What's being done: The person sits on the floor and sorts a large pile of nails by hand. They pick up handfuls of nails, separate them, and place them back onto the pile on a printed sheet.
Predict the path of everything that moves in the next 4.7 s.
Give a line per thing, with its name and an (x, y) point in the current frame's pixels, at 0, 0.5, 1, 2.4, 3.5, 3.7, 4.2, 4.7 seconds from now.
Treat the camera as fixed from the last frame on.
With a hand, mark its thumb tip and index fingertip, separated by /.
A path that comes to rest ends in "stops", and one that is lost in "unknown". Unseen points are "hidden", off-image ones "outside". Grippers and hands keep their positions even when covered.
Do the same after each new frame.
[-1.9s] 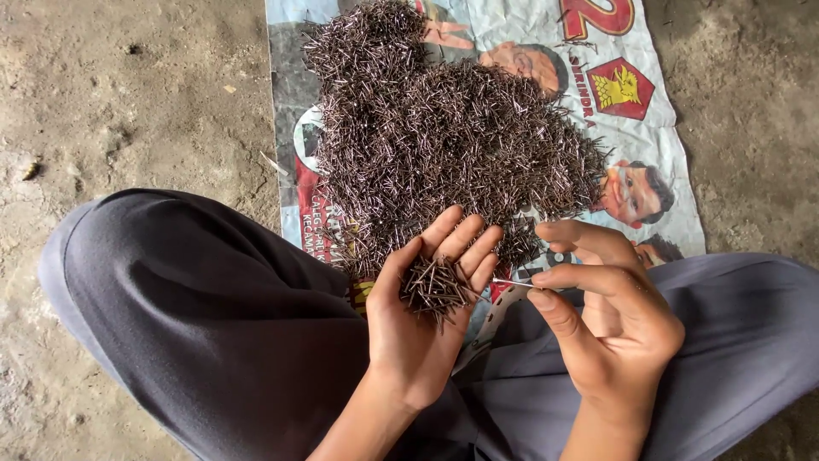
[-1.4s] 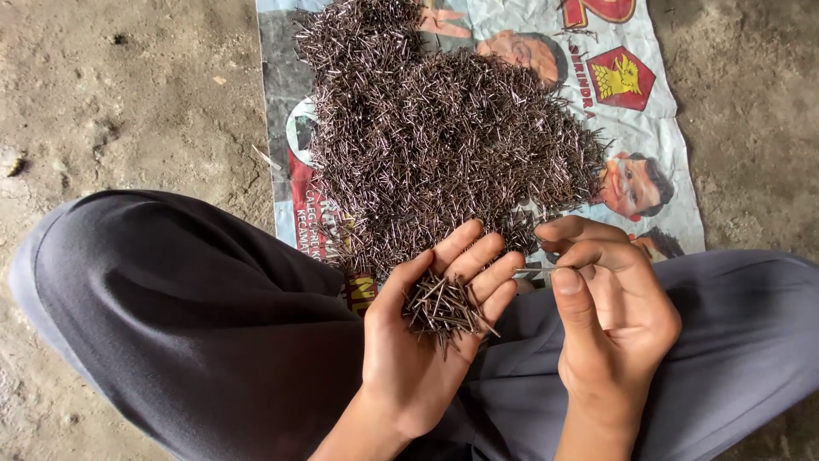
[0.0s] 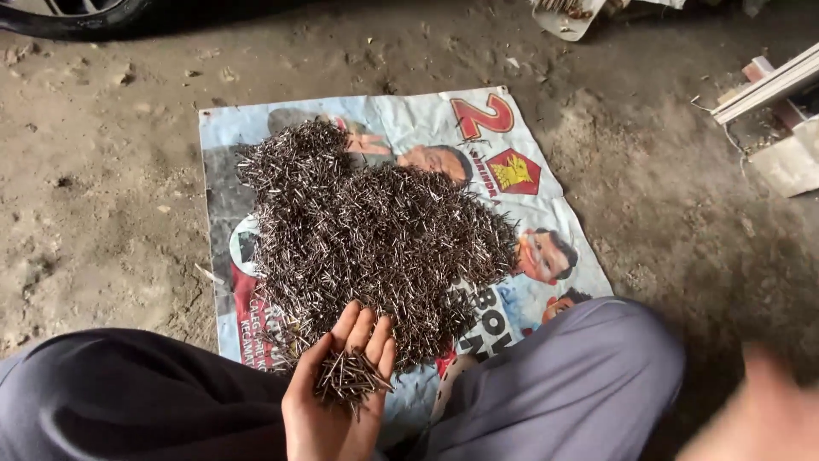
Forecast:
handful of nails: (347, 379) (356, 377) (337, 384) (312, 378) (338, 384) (340, 385) (344, 388) (350, 385)
single nail: hidden hidden hidden hidden (350, 386) (356, 383) (365, 376) (365, 380)
left hand: (352, 322)/(396, 289) (348, 326)/(389, 293) (314, 342)/(353, 306) (270, 345)/(312, 296) (292, 344)/(352, 304) (292, 343)/(357, 305) (301, 343)/(362, 307) (310, 342)/(373, 308)

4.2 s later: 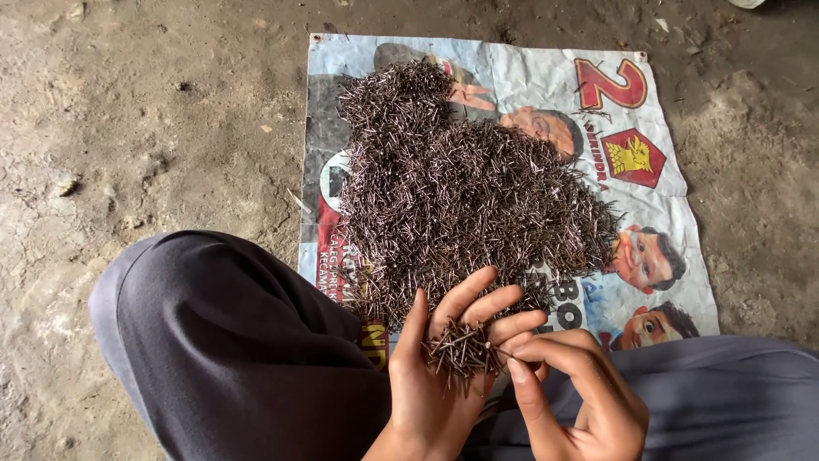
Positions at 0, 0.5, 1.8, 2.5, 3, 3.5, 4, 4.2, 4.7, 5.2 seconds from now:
handful of nails: (461, 353) (465, 352) (492, 376) (490, 375) (475, 365) (473, 364) (447, 349) (419, 340) (427, 339) (420, 332)
left hand: (421, 294)/(492, 271) (429, 295)/(501, 275) (467, 312)/(536, 310) (464, 315)/(534, 308) (452, 310)/(508, 297) (450, 306)/(507, 290) (424, 296)/(477, 280) (394, 293)/(435, 267) (404, 291)/(448, 261) (397, 286)/(440, 256)
right hand: (517, 354)/(512, 350) (517, 355)/(518, 353) (504, 290)/(534, 309) (484, 302)/(461, 303) (579, 285)/(572, 272) (572, 314)/(559, 303) (602, 311)/(594, 296) (602, 312)/(592, 300) (477, 366)/(483, 351) (478, 352)/(478, 354)

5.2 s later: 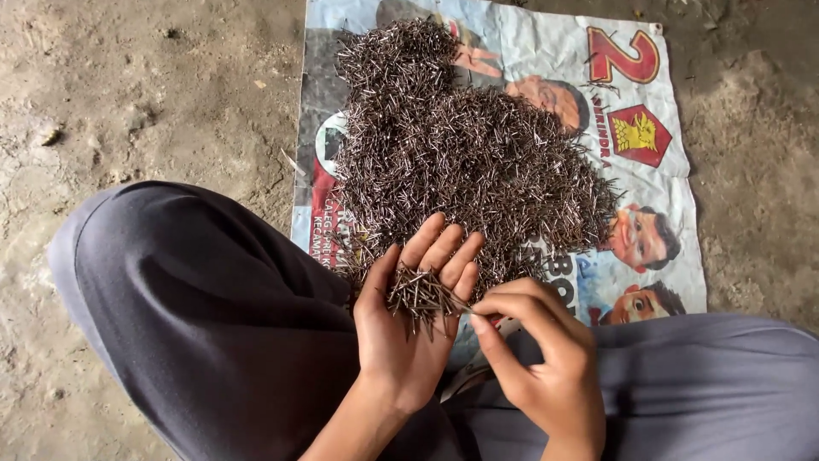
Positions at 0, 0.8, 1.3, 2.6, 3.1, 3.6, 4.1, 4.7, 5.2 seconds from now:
single nail: (463, 306) (486, 317) hidden hidden hidden hidden hidden hidden hidden
left hand: (397, 247)/(443, 219) (409, 254)/(454, 225) (412, 256)/(457, 229) (402, 246)/(442, 216) (402, 249)/(443, 220) (406, 252)/(448, 222) (405, 251)/(449, 224) (409, 251)/(450, 222) (407, 244)/(448, 216)
right hand: (480, 315)/(479, 316) (501, 323)/(497, 316) (575, 273)/(639, 242) (482, 313)/(493, 304) (492, 318)/(508, 307) (472, 317)/(481, 299) (475, 315)/(485, 295) (553, 363)/(580, 328) (511, 305)/(500, 298)

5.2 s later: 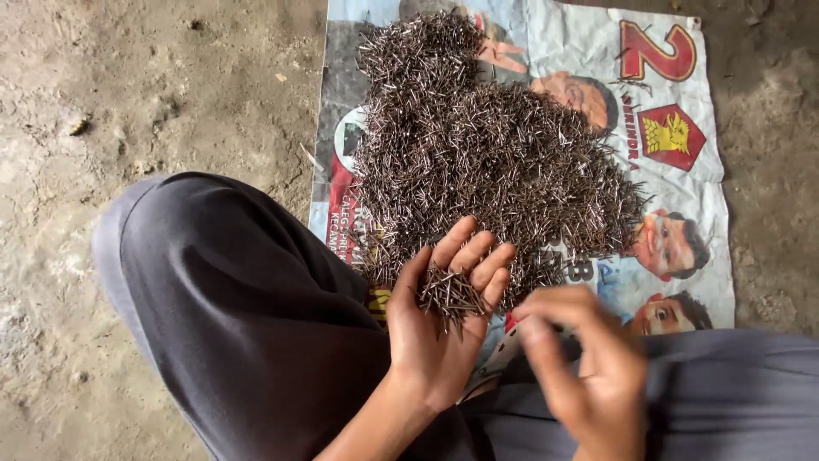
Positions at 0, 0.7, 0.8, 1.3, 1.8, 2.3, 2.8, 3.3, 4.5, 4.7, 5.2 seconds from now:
single nail: hidden hidden hidden (500, 306) (489, 303) (475, 315) (486, 302) (489, 297) (515, 292) (515, 290) (507, 291)
left hand: (430, 248)/(473, 220) (419, 238)/(468, 210) (424, 239)/(472, 213) (438, 242)/(481, 217) (447, 247)/(498, 226) (449, 250)/(498, 229) (448, 248)/(496, 227) (448, 245)/(494, 223) (441, 242)/(481, 221) stops
right hand: (538, 318)/(526, 310) (455, 321)/(463, 316) (462, 318)/(467, 316) (516, 317)/(513, 312) (504, 316)/(511, 308) (494, 318)/(500, 311) (505, 311)/(507, 303) (509, 305)/(510, 297) (534, 286)/(540, 273) (537, 286)/(538, 276) (527, 282)/(536, 266)

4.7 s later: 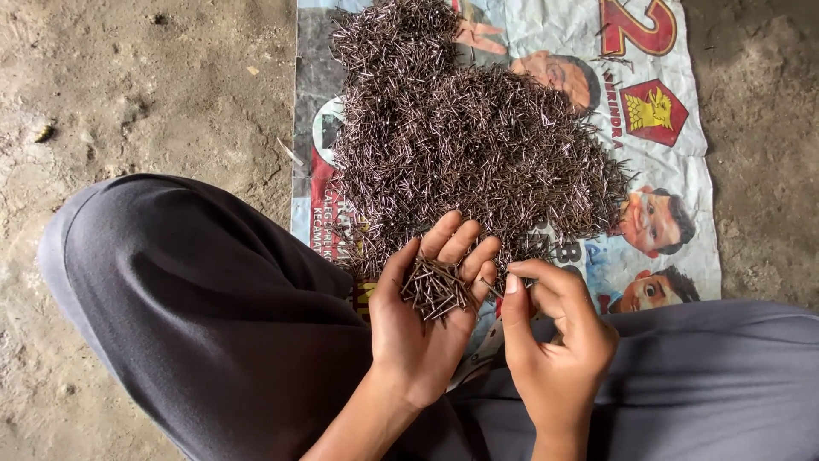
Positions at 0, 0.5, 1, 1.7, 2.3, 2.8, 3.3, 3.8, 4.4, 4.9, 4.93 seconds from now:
handful of nails: (435, 288) (433, 287) (422, 283) (416, 287) (416, 281) (424, 279) (420, 279) (417, 281) stops
single nail: (493, 287) (485, 288) (475, 294) (472, 307) hidden hidden hidden hidden hidden hidden hidden
left hand: (415, 243)/(457, 215) (415, 239)/(455, 212) (400, 239)/(441, 208) (394, 240)/(432, 208) (391, 236)/(432, 203) (400, 233)/(437, 202) (400, 233)/(435, 204) (395, 235)/(433, 204) stops
right hand: (515, 281)/(515, 271) (505, 278)/(513, 261) (494, 288)/(506, 263) (477, 310)/(514, 258) (455, 320)/(463, 310) (488, 296)/(492, 290) (493, 285)/(500, 283) (492, 284)/(500, 280) (485, 296)/(489, 292) (553, 271)/(579, 239) (542, 277)/(555, 249)

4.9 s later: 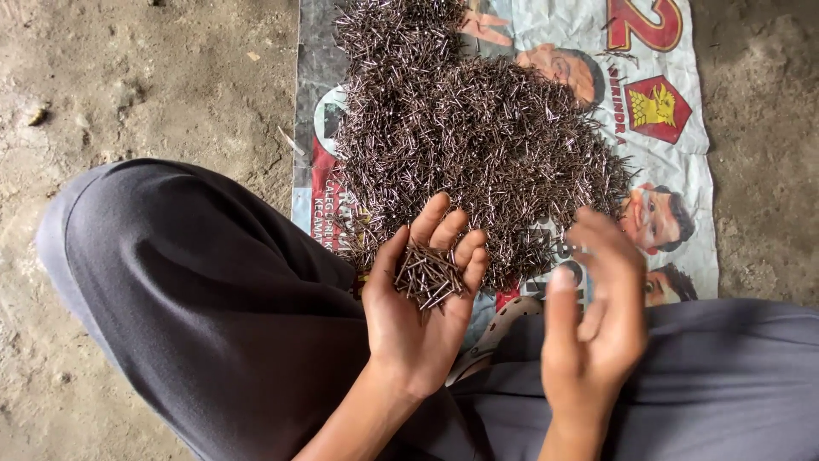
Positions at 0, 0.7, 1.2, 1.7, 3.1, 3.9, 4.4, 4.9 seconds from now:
handful of nails: (427, 275) (447, 282) (444, 285) (446, 287) stops
single nail: hidden (474, 277) (508, 272) (519, 273) hidden hidden hidden hidden
single nail: hidden hidden hidden hidden hidden (476, 295) (506, 293) (514, 314)
left hand: (407, 229)/(445, 198) (421, 235)/(467, 201) (425, 238)/(468, 205) (426, 239)/(469, 206) (427, 243)/(471, 213) stops
right hand: (563, 270)/(575, 243) (487, 283)/(486, 274) (532, 282)/(530, 278) (535, 283)/(541, 272) (607, 280)/(605, 257) (489, 306)/(491, 298) (524, 301)/(524, 292) (534, 327)/(541, 317)

